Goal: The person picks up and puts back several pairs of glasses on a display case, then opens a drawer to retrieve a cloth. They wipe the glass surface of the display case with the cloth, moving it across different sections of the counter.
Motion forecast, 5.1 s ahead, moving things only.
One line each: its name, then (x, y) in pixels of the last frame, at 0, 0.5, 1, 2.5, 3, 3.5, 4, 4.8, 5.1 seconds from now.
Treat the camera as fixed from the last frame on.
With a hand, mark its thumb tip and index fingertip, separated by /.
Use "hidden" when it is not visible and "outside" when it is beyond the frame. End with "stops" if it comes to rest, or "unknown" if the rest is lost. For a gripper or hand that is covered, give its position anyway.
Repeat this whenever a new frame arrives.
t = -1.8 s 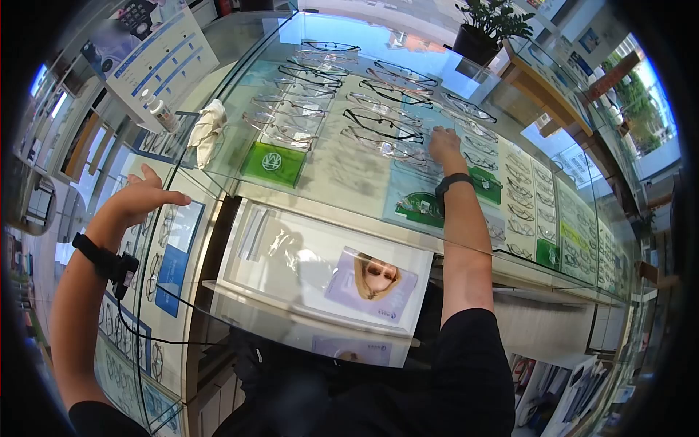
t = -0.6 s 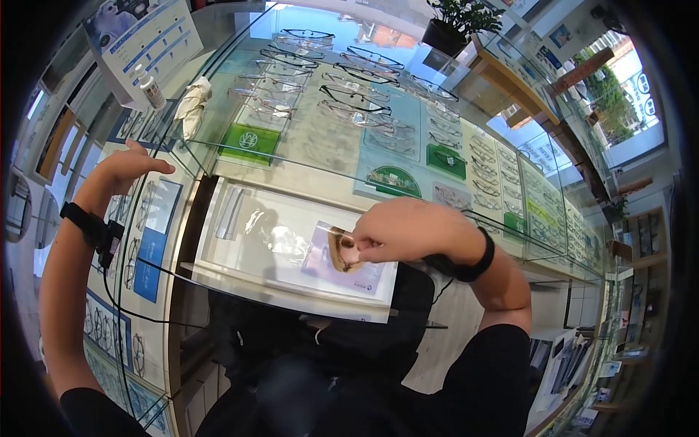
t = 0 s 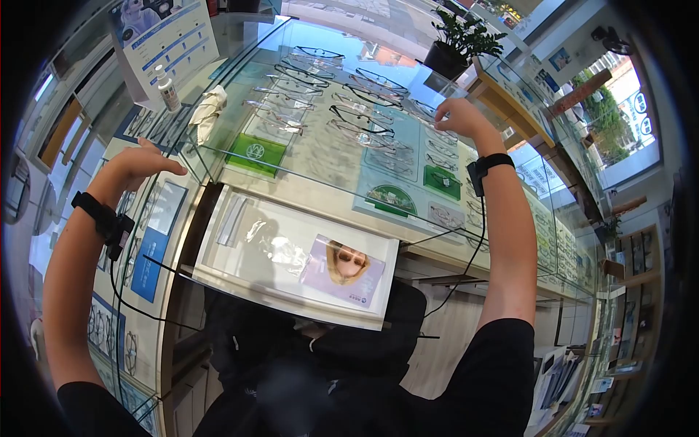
thin dark wire-frame glasses: (423, 110) (423, 126) (407, 169) (384, 126) (402, 115) (391, 117) stops
right hand: (438, 128)/(440, 121) (438, 141)/(441, 138) (428, 189)/(434, 188) (379, 128)/(380, 127) (407, 125)/(410, 125) (401, 125)/(400, 125) stops

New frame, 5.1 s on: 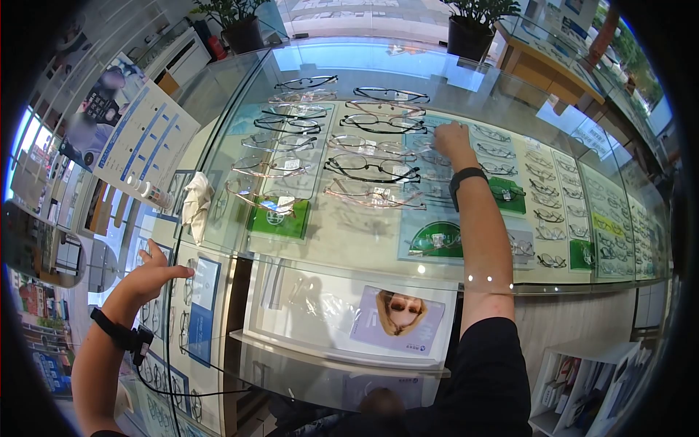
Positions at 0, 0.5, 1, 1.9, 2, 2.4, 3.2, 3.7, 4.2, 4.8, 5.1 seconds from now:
bunch of bold black and pink glasses: (372, 182) (372, 182) (372, 182) (372, 182) (372, 182) (372, 182) (372, 182) (372, 182) (360, 174) (323, 348) (342, 268)
left hand: (191, 272)/(145, 245) (190, 271)/(147, 245) (189, 272)/(145, 245) (189, 268)/(146, 243) (190, 268)/(147, 242) (189, 270)/(168, 249) (190, 272)/(181, 250) stops
right hand: (439, 139)/(440, 138) (439, 139)/(438, 139) (442, 137)/(440, 136) (440, 137)/(438, 133) (428, 147)/(426, 143) (422, 230)/(420, 227) (432, 258)/(435, 252) (370, 252)/(379, 242) (373, 203)/(376, 192) (329, 369)/(337, 359) (344, 285)/(349, 279)

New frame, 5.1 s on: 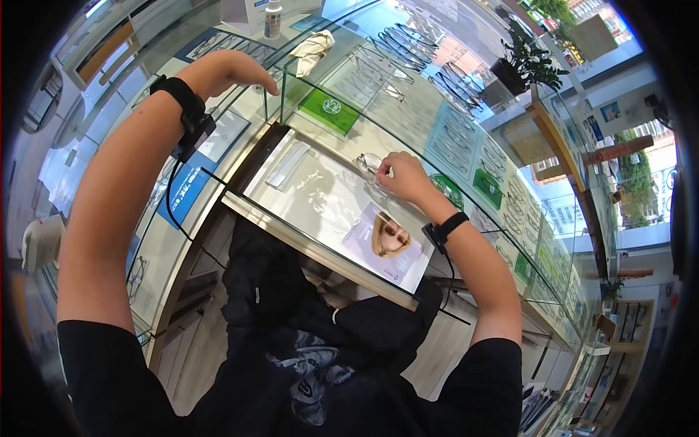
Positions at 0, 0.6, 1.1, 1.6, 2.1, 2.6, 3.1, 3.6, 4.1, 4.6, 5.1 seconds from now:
bunch of bold black and pink glasses: (375, 170) (381, 141) (386, 141) (386, 134) (380, 136) (390, 137) stops
bunch of black and clear glasses: (449, 94) (449, 94) (449, 94) (449, 94) (449, 94) (449, 94) (447, 86) (443, 91) (381, 185) (395, 119) (398, 101)
right hand: (380, 180)/(383, 178) (386, 146)/(389, 145) (393, 139)/(395, 140) (389, 143)/(391, 140) (385, 144)/(386, 142) (385, 167)/(398, 166) (451, 102)/(459, 99) (452, 106)/(455, 104) (406, 198)/(410, 195) (400, 134)/(404, 135) (409, 109)/(409, 111)

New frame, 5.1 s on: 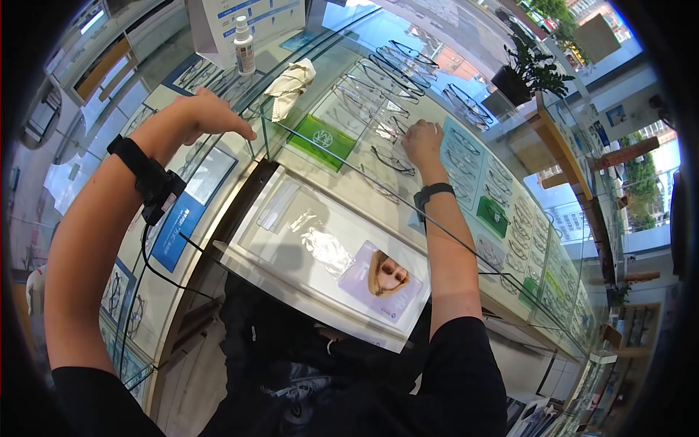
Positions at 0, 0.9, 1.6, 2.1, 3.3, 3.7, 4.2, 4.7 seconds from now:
bunch of dark blue and rose glasses: (467, 106) (467, 106) (467, 106) (467, 106) (461, 116) (354, 260) (385, 161) (420, 106)
left hand: (253, 140)/(216, 115) (253, 134)/(212, 111) (252, 134)/(214, 111) (250, 132)/(217, 108) (256, 133)/(217, 110) (256, 135)/(220, 110) (252, 138)/(212, 110) (247, 138)/(192, 89)
right hand: (407, 137)/(407, 139) (412, 138)/(414, 137) (386, 149)/(390, 147) (361, 273)/(364, 269) (466, 126)/(469, 124) (383, 268)/(388, 261) (396, 177)/(396, 177) (430, 113)/(427, 113)

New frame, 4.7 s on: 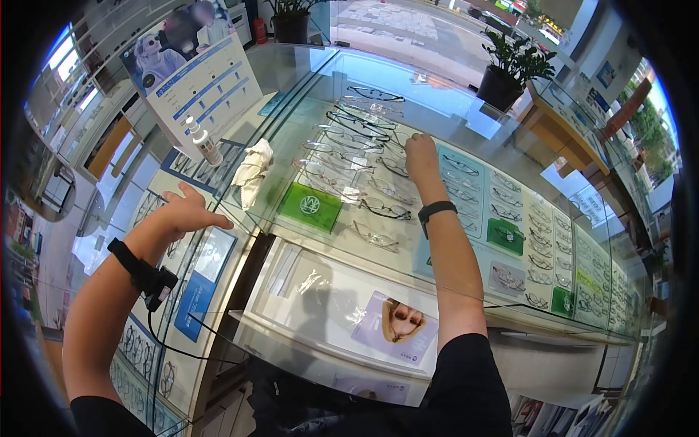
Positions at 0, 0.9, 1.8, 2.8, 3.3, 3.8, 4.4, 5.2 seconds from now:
bunch of pale pink thin-frame glasses: (333, 170) (333, 170) (333, 170) (333, 170) (333, 170) (352, 172) (344, 265) (336, 257)
right hand: (412, 150)/(408, 150) (408, 150)/(409, 148) (408, 146)/(411, 144) (434, 330)/(437, 328) (513, 266)/(527, 245) stops

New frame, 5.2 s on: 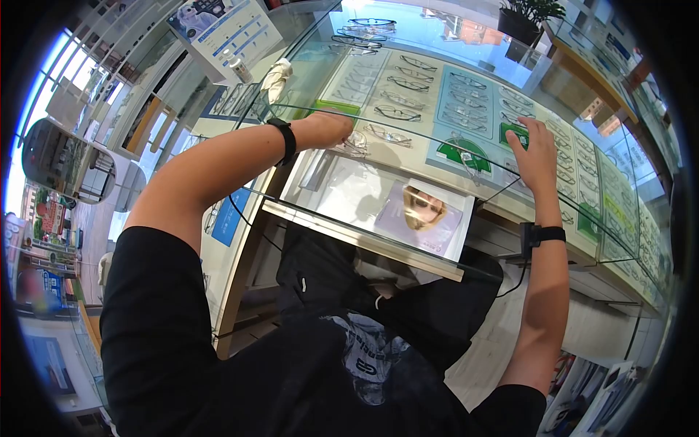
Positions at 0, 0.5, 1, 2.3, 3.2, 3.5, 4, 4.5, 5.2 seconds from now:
bunch of pale pink thin-frame glasses: (349, 141) (340, 110) (341, 105) (351, 95) (352, 87) stops
bunch of black thin-frame glasses: (356, 45) (356, 45) (356, 45) (356, 45) (356, 45) (356, 45) (356, 45) (362, 46) (368, 66)
left hand: (337, 141)/(337, 140) (326, 108)/(324, 110) (328, 109)/(326, 110) (349, 104)/(343, 100) (357, 108)/(352, 96) (369, 154)/(370, 139) (353, 51)/(348, 45) (344, 48)/(345, 47) (352, 69)/(347, 67)

